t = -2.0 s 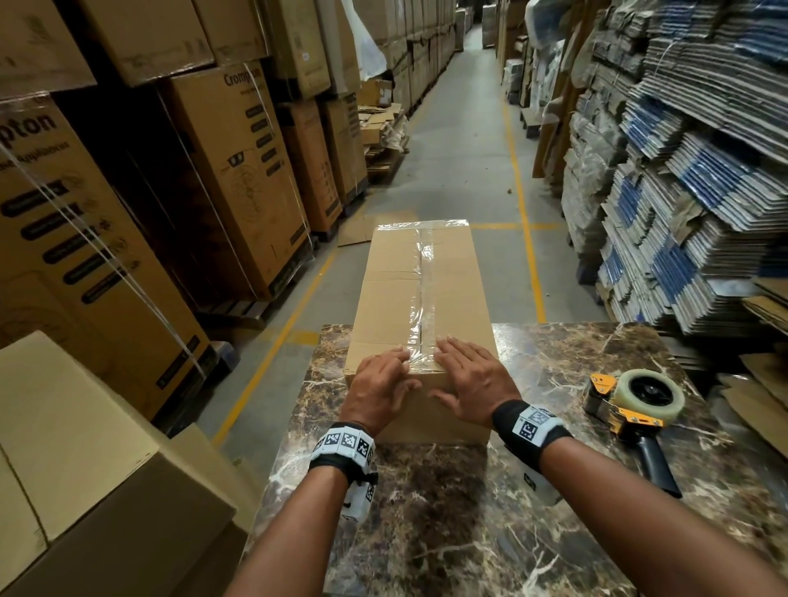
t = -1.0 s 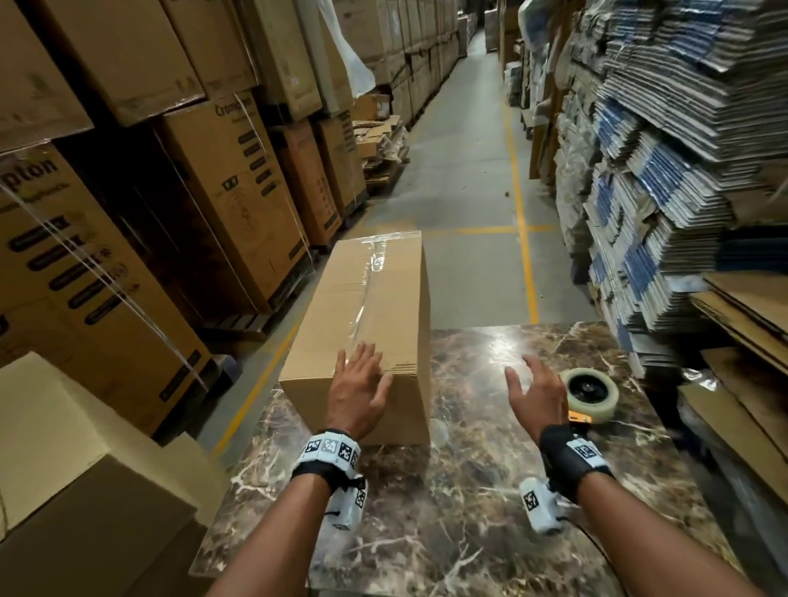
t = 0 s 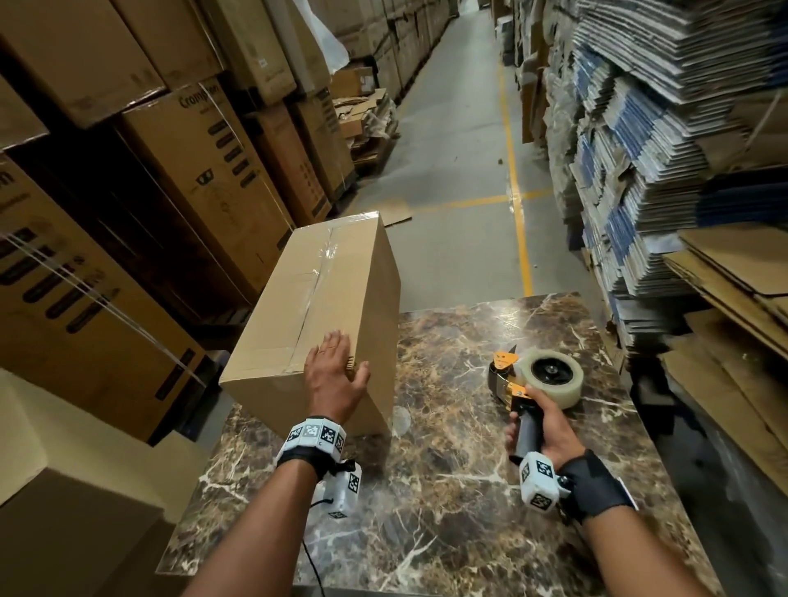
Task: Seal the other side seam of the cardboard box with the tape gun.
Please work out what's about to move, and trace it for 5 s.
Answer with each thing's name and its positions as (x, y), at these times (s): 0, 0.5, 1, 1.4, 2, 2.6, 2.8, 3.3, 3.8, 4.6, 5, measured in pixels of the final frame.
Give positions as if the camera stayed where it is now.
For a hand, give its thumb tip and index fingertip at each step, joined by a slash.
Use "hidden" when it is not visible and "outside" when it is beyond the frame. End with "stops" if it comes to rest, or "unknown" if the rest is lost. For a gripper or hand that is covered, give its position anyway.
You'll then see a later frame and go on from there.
orange tape gun with clear tape roll: (534, 388) (524, 373) (423, 323) (355, 304) (318, 292) (317, 279) (313, 282) (316, 293) (282, 333) (284, 341) (277, 343)
left hand: (364, 361)/(344, 330) (365, 363)/(347, 329) (333, 349)/(330, 331) (248, 306)/(280, 326) (222, 321)/(245, 308) (224, 311)/(232, 317) (229, 317)/(241, 311) (207, 330)/(197, 320) (207, 362)/(203, 348) (220, 368)/(218, 356) (225, 373)/(221, 371)
right hand: (523, 385)/(510, 411) (524, 384)/(489, 406) (426, 342)/(395, 382) (347, 322)/(318, 370) (303, 312)/(279, 362) (306, 292)/(290, 341) (300, 290)/(299, 337) (290, 304)/(318, 336) (270, 326)/(307, 357) (269, 331)/(315, 358) (266, 334)/(307, 358)

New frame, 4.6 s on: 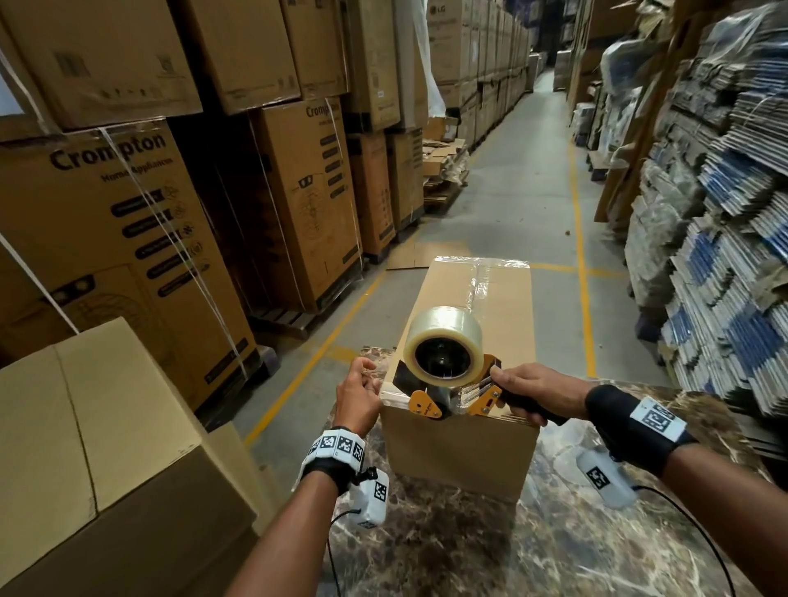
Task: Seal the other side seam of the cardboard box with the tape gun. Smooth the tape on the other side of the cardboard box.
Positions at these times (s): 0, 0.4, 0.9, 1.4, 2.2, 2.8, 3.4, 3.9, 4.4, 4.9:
taped brown cardboard box: (467, 379) (467, 379) (465, 379) (472, 377) (472, 373) (489, 372) (492, 372) (498, 371) (511, 367) (508, 369)
orange tape gun with clear tape roll: (452, 373) (447, 375) (438, 379) (468, 385) (540, 395) (624, 423) (639, 422) (677, 451) (700, 490) (705, 496)
left hand: (372, 383)/(376, 370) (375, 389)/(373, 386) (386, 387)/(385, 394) (394, 379)/(387, 391) (441, 391)/(419, 397) (464, 407)/(414, 409) (474, 411)/(428, 405) (476, 406)/(425, 400) (474, 408)/(434, 417) (479, 409)/(434, 417)
right hand: (488, 367)/(500, 403) (484, 369)/(503, 403) (476, 372)/(502, 404) (505, 384)/(532, 413) (581, 392)/(606, 427) (677, 436)/(670, 473) (684, 432)/(675, 478) (703, 445)/(698, 507) (718, 499)/(686, 536) (709, 476)/(691, 485)

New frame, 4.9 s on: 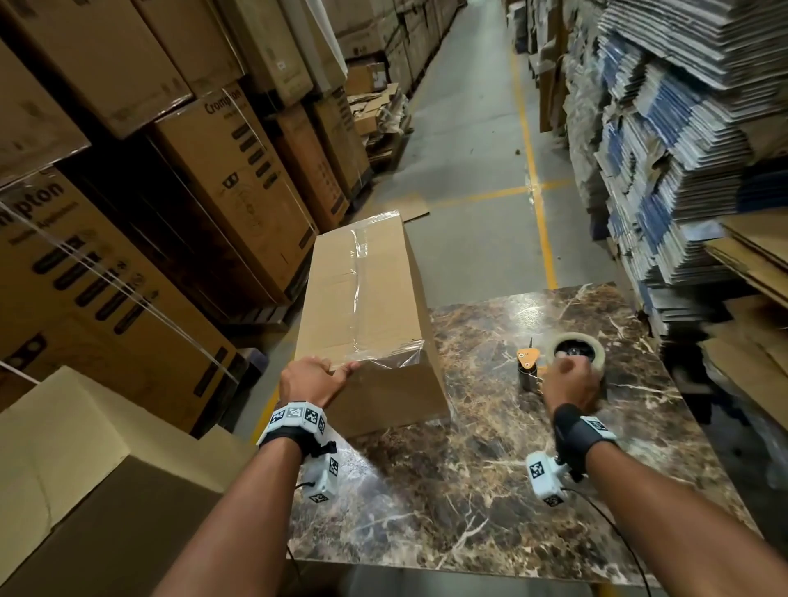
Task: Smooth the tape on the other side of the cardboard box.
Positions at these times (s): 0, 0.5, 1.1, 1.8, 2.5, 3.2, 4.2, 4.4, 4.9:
left hand: (356, 361)/(327, 377) (358, 363)/(322, 387) (357, 364)/(325, 380) (358, 364)/(323, 384) (359, 362)/(328, 382) (356, 373)/(326, 366) (342, 375)/(327, 360) (337, 378)/(327, 360) (336, 378)/(327, 358)
right hand: (565, 360)/(560, 371) (431, 326)/(424, 351) (428, 334)/(429, 353) (428, 358)/(426, 335) (417, 347)/(434, 341) (429, 347)/(434, 350) (374, 363)/(374, 351) (356, 368)/(360, 363) (401, 357)/(406, 351)

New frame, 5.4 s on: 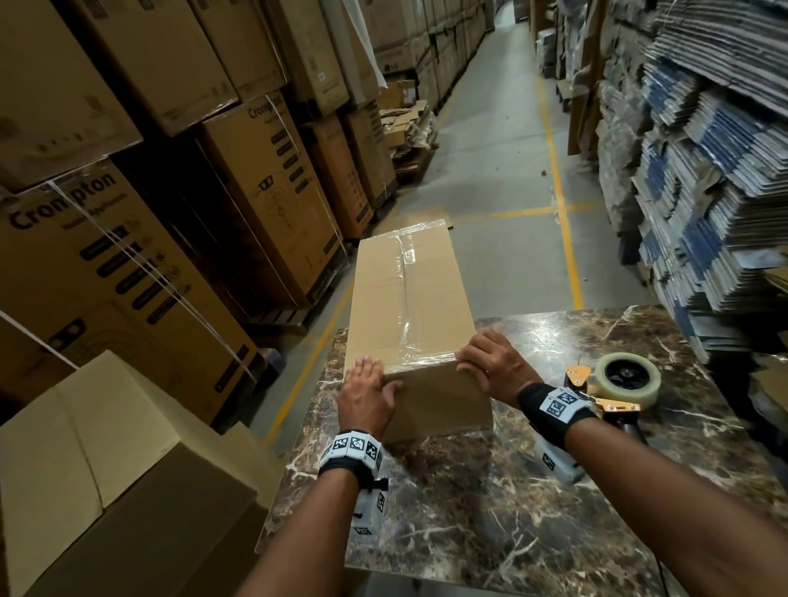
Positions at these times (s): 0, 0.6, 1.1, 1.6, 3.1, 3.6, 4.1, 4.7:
left hand: (397, 378)/(378, 354) (404, 381)/(410, 363) (355, 388)/(355, 369) (349, 388)/(342, 376) (352, 370)/(347, 380) stops
right hand: (459, 359)/(463, 357) (460, 361)/(462, 357) (461, 362)/(463, 358) (460, 362)/(463, 357) (379, 379)/(379, 373) (364, 382)/(371, 382) (426, 366)/(441, 366) (460, 360)/(478, 360)

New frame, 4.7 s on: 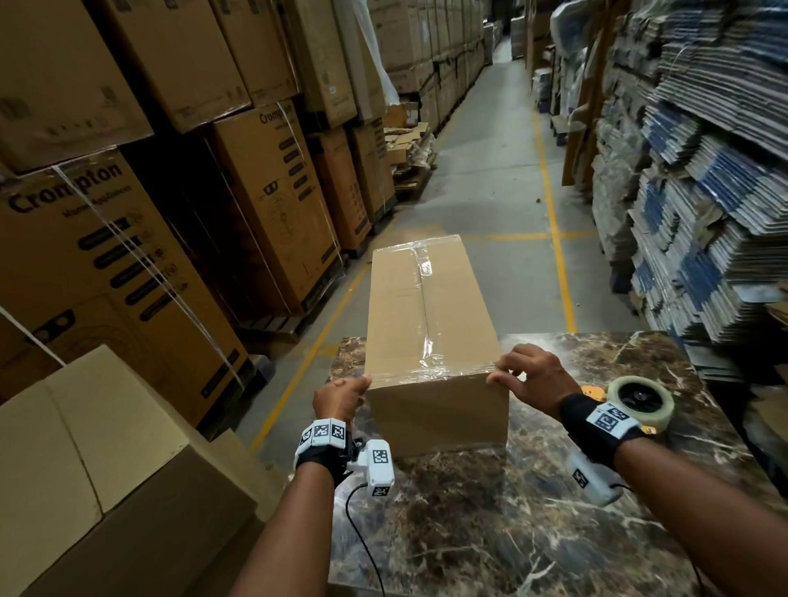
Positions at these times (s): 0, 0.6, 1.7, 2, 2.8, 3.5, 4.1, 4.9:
taped brown cardboard box: (432, 341) (402, 345) (403, 347) (410, 341) (421, 338) stops
left hand: (369, 380)/(363, 389) (351, 376)/(352, 376) (321, 374)/(318, 367) (345, 359)/(332, 339) (373, 346)/(354, 332) (350, 352)/(326, 344) (343, 348)/(320, 339) (344, 349)/(319, 337)
right hand: (488, 373)/(504, 375) (405, 414)/(392, 410) (379, 375)/(385, 371) (360, 346)/(362, 327) (418, 322)/(419, 311) (420, 321)/(420, 311) (396, 331)/(396, 319) (484, 297)/(492, 283)

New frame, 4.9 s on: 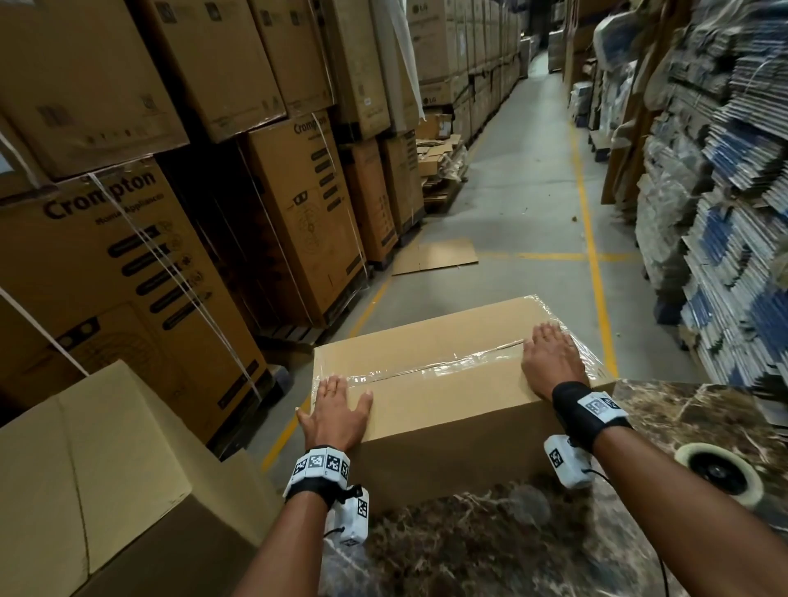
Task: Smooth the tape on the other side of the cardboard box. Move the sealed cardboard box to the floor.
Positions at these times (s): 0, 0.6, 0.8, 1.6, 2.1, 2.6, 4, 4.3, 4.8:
taped brown cardboard box: (456, 394) (455, 401) (463, 407) (476, 406) (465, 418) (482, 455) (476, 476) (426, 508) outside
left hand: (367, 389)/(340, 372) (325, 405)/(322, 421) (340, 416)/(331, 439) (361, 390)/(343, 368) (362, 421)/(363, 424) (388, 478)/(376, 499) (411, 420)/(417, 425) (351, 449)/(359, 438) outside
right hand: (530, 339)/(538, 323) (427, 444)/(417, 415) (449, 448)/(435, 422) (478, 412)/(544, 402) (499, 410)/(555, 405) (537, 438)/(565, 424) (522, 424)/(526, 472) (474, 452)/(475, 453) (465, 585)/(432, 536)

